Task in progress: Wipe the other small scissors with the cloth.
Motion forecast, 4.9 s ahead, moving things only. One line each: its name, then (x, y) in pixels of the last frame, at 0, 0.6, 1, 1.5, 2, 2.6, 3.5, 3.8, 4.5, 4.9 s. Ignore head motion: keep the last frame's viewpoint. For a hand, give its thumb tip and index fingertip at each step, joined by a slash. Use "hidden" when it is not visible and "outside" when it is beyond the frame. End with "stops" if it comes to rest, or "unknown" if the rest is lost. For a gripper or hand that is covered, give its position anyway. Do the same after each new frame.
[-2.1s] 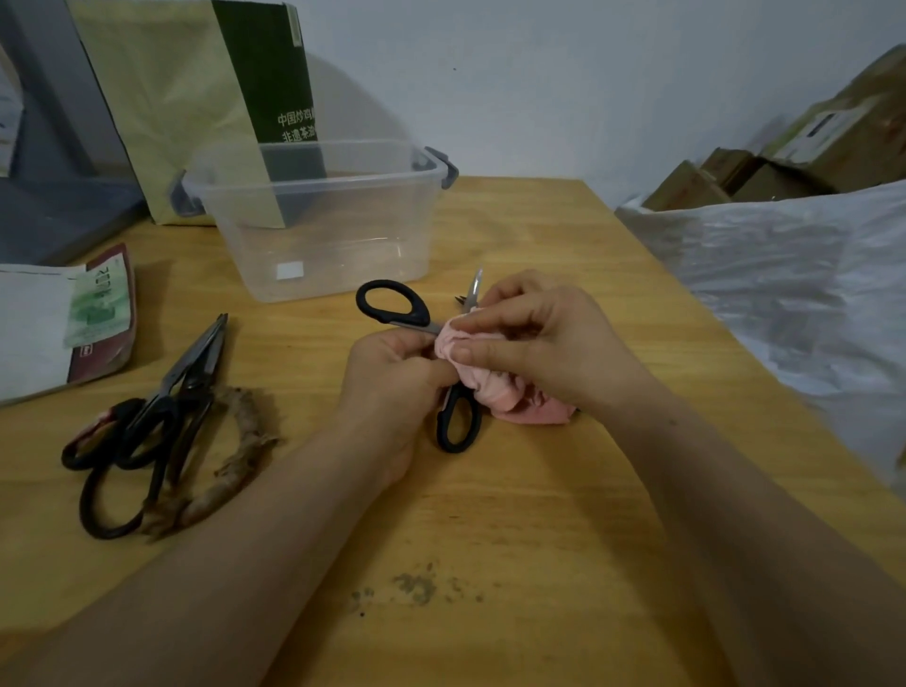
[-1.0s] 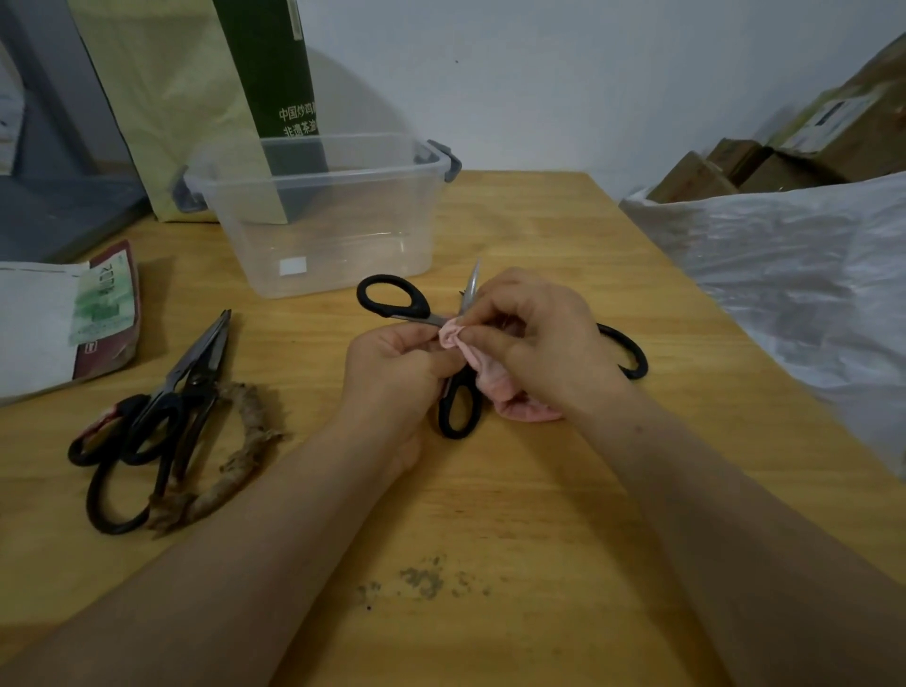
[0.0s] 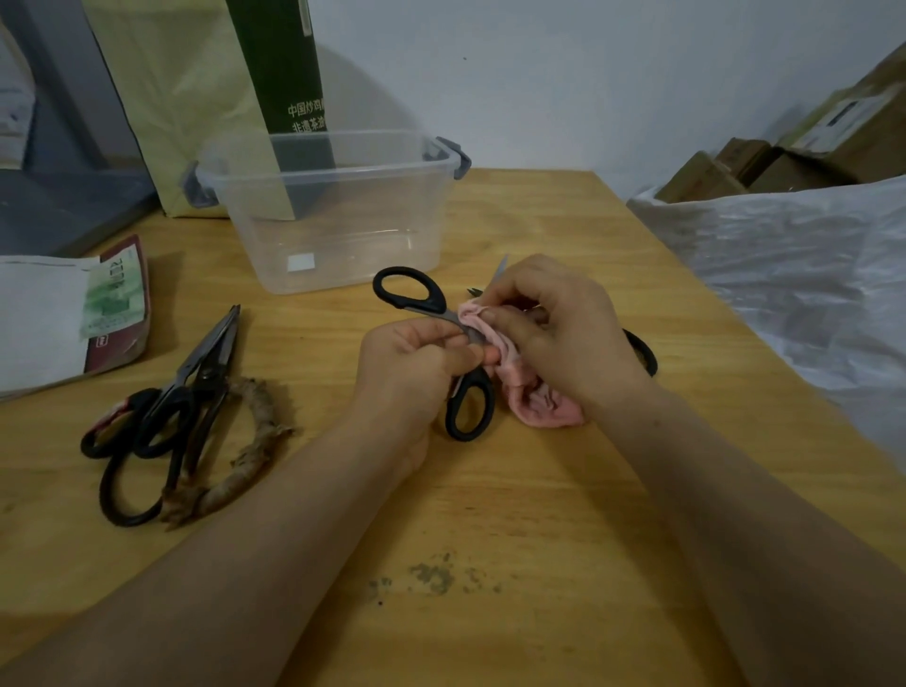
small black-handled scissors: (473, 331) (470, 323) (476, 324) (501, 337) (486, 324) (481, 308) (496, 315) stops
pink cloth: (521, 374) (521, 371) (520, 363) (542, 350) (563, 338) (538, 372) (545, 353) stops
left hand: (492, 360)/(497, 335) (485, 350)/(494, 329) (482, 353)/(484, 330) (511, 372)/(505, 355) (498, 351)/(494, 331) (482, 331)/(478, 297) (501, 333)/(499, 303) (505, 335)/(506, 303) stops
right hand: (483, 309)/(477, 306) (485, 300)/(485, 299) (496, 293)/(494, 295) (535, 273)/(528, 279) (600, 244)/(603, 253) (500, 312)/(492, 311) (511, 274)/(510, 287) (517, 270)/(521, 292) (512, 276)/(521, 294) (519, 270)/(519, 295)

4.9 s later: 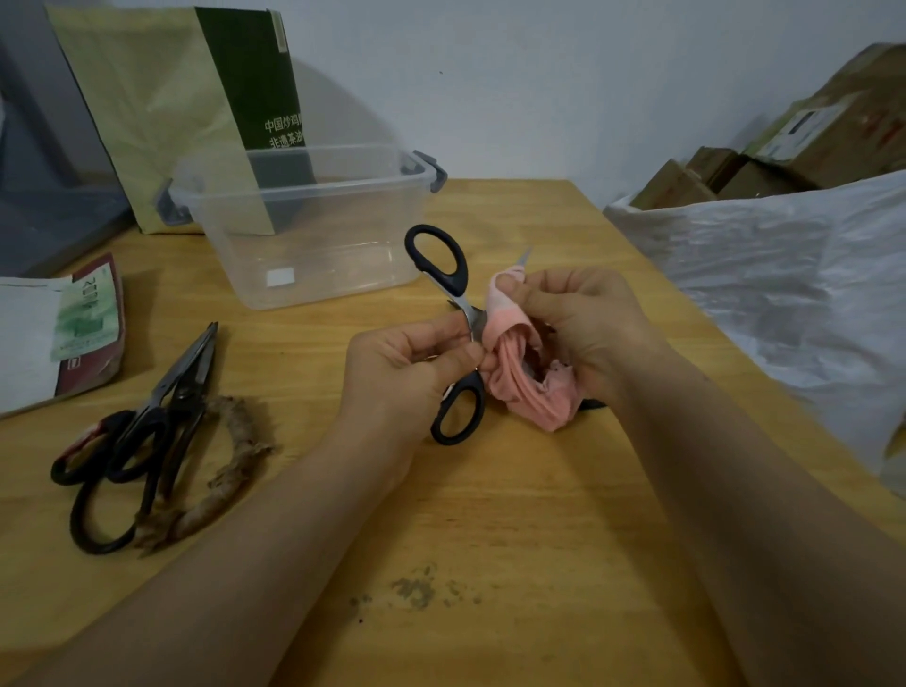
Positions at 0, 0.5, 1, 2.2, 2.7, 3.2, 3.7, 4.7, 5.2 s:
small black-handled scissors: (476, 322) (479, 319) (456, 314) (441, 328) (441, 332) (444, 331) (443, 336) (455, 317) (462, 319)
pink cloth: (525, 357) (532, 352) (539, 342) (502, 381) (452, 345) (510, 389) (507, 392) (517, 372) (517, 378)
left hand: (485, 348)/(482, 316) (485, 350)/(480, 316) (464, 337)/(452, 307) (453, 357)/(460, 320) (452, 370)/(458, 320) (450, 373)/(457, 325) (447, 374)/(451, 328) (457, 338)/(455, 305) (460, 340)/(459, 307)
right hand: (493, 280)/(495, 305) (505, 271)/(512, 297) (541, 259)/(512, 251) (445, 328)/(446, 329) (440, 342)/(438, 336) (450, 336)/(448, 336) (449, 361)/(444, 356) (471, 347)/(475, 323) (480, 348)/(480, 319)

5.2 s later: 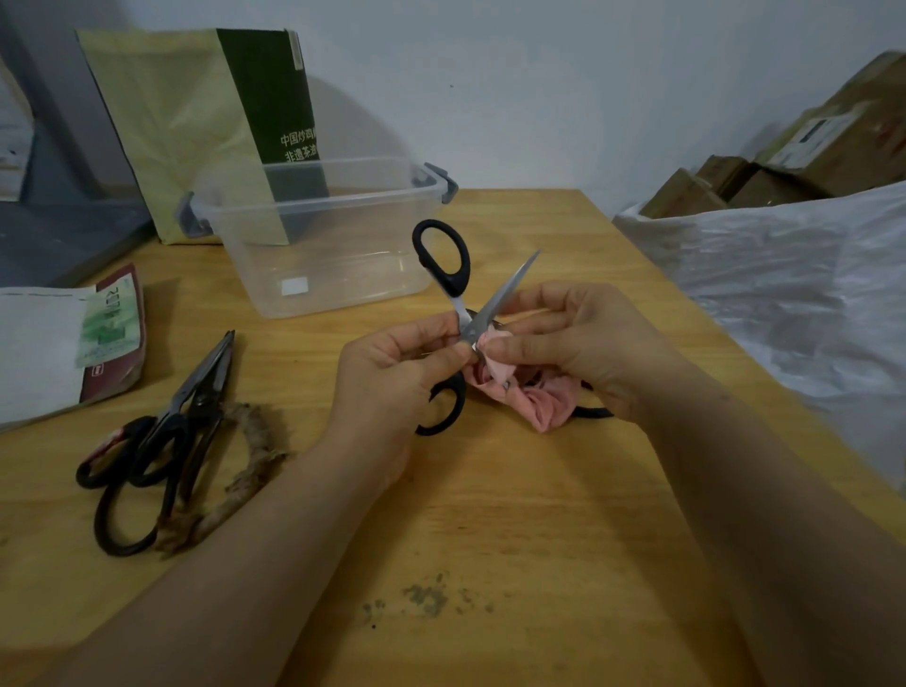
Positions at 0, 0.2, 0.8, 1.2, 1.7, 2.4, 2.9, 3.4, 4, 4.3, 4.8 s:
small black-handled scissors: (473, 330) (469, 330) (466, 327) (451, 318) (462, 320) (414, 297) (450, 307) (453, 313) (454, 316) (452, 314) (427, 298)
pink cloth: (527, 388) (521, 392) (522, 393) (513, 392) (518, 390) (512, 411) (508, 375) (490, 372) (486, 386) (491, 386) (484, 390)
left hand: (471, 351)/(469, 318) (467, 351)/(466, 322) (470, 345)/(466, 317) (450, 336)/(448, 314) (462, 337)/(462, 313) (411, 312)/(404, 294) (445, 322)/(445, 301) (450, 327)/(442, 302) (450, 333)/(443, 305) (450, 331)/(442, 306) (430, 316)/(424, 297)
right hand: (490, 359)/(490, 330) (472, 350)/(476, 358) (470, 336)/(478, 340) (466, 347)/(475, 352) (467, 326)/(475, 338) (456, 382)/(479, 386) (496, 296)/(489, 293) (485, 325)/(477, 312) (462, 361)/(466, 352) (459, 348)/(468, 350) (461, 360)/(473, 365)

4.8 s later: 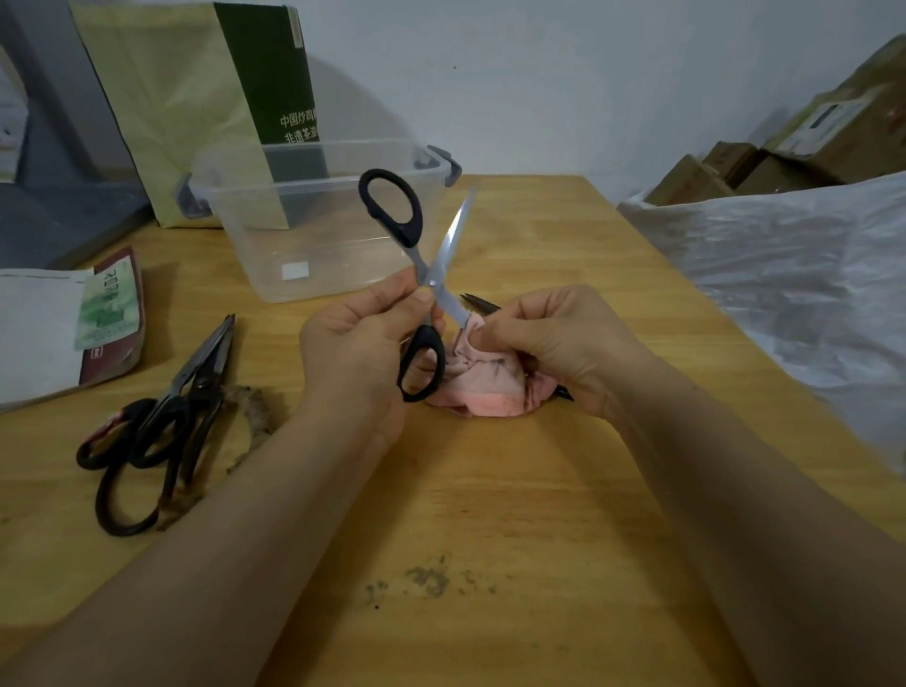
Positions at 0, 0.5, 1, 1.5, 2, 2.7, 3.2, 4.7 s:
small black-handled scissors: (432, 280) (461, 297) (454, 290) (424, 273) (441, 297) (467, 323) (473, 324) (487, 325)
pink cloth: (488, 374) (501, 372) (496, 370) (494, 373) (525, 347) (515, 391) (520, 391) (535, 382)
left hand: (434, 299)/(428, 279) (461, 313)/(452, 295) (456, 303)/(450, 282) (421, 286)/(418, 269) (440, 316)/(436, 294) (471, 367)/(475, 317) (474, 366)/(480, 314) (495, 374)/(500, 318)
right hand: (466, 344)/(478, 349) (468, 321)/(480, 332) (469, 321)/(481, 330) (466, 326)/(478, 338) (540, 285)/(542, 262) (474, 302)/(471, 303) (472, 300)/(468, 301) (503, 298)/(507, 298)

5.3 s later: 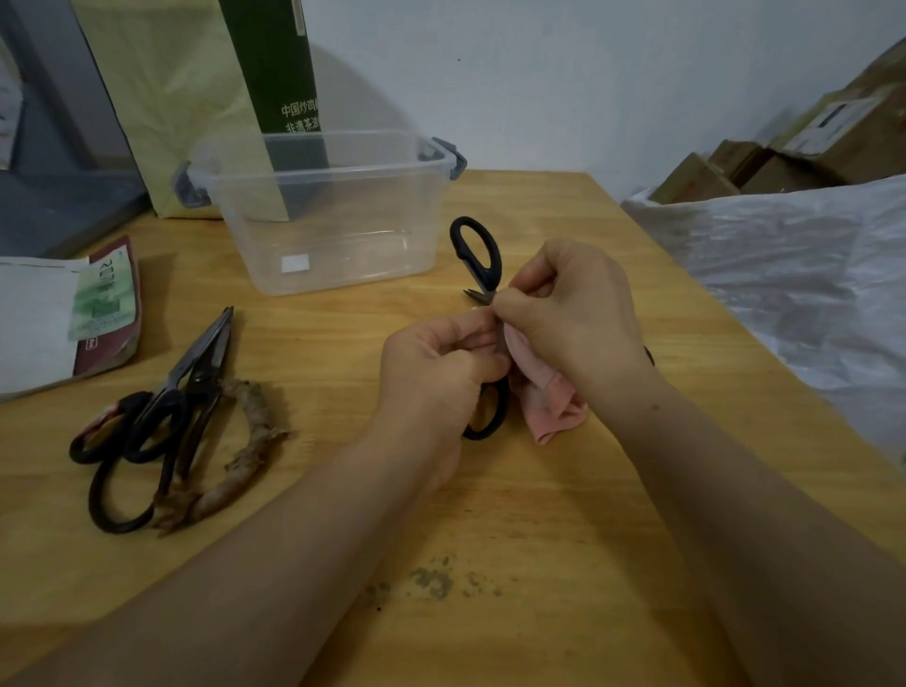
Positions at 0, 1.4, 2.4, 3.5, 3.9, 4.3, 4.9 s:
small black-handled scissors: (494, 314) (474, 310) (471, 311) (485, 313) (489, 308) (490, 318) (479, 313)
pink cloth: (544, 385) (523, 355) (520, 365) (529, 358) (540, 364) (543, 364) (533, 363)
left hand: (504, 370)/(515, 315) (485, 357)/(490, 304) (482, 353)/(489, 304) (494, 352)/(502, 302) (498, 349)/(501, 304) (497, 353)/(499, 313) (496, 357)/(494, 308)
right hand: (493, 294)/(506, 290) (498, 289)/(491, 283) (479, 301)/(477, 291) (493, 280)/(505, 287) (495, 288)/(488, 283) (507, 294)/(497, 286) (494, 294)/(483, 288)

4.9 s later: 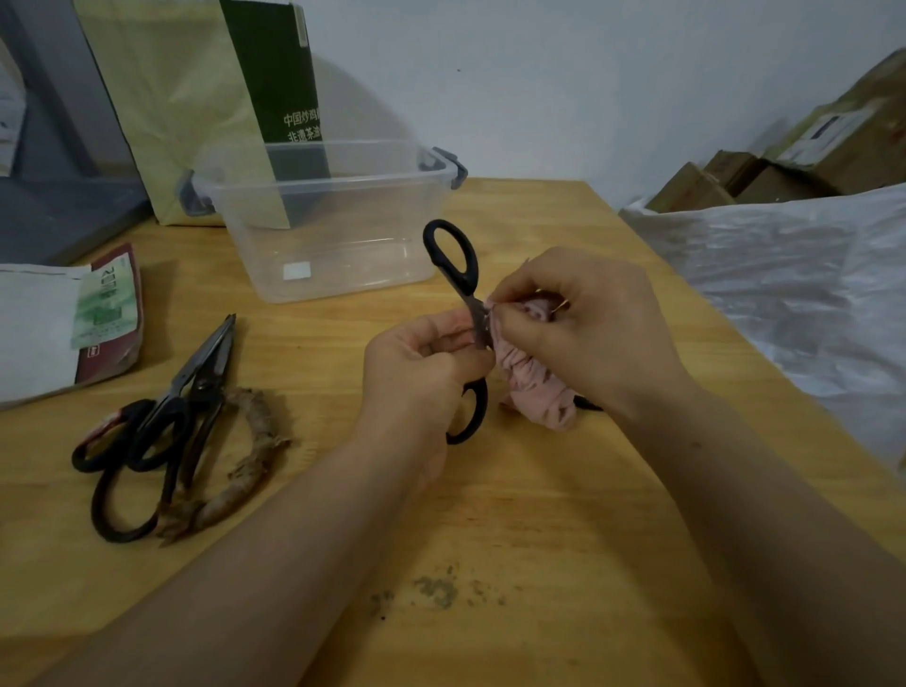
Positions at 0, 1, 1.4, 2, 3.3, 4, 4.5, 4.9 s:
small black-handled scissors: (481, 322) (515, 324) (503, 341) (473, 345) (483, 342) (487, 336) (479, 349) (479, 353)
pink cloth: (535, 371) (543, 386) (534, 381) (555, 375) (513, 346) (516, 344) (503, 356) (514, 370)
left hand: (498, 364)/(496, 316) (526, 380)/(436, 269) (545, 398)/(514, 314) (495, 370)/(502, 368) (483, 365)/(512, 358) stops
right hand: (496, 303)/(485, 296) (536, 295)/(530, 289) (506, 303)/(513, 293) (564, 301)/(530, 295) (475, 311)/(483, 318) (494, 290)/(499, 301) (471, 329)/(464, 335) (485, 342)/(483, 353)

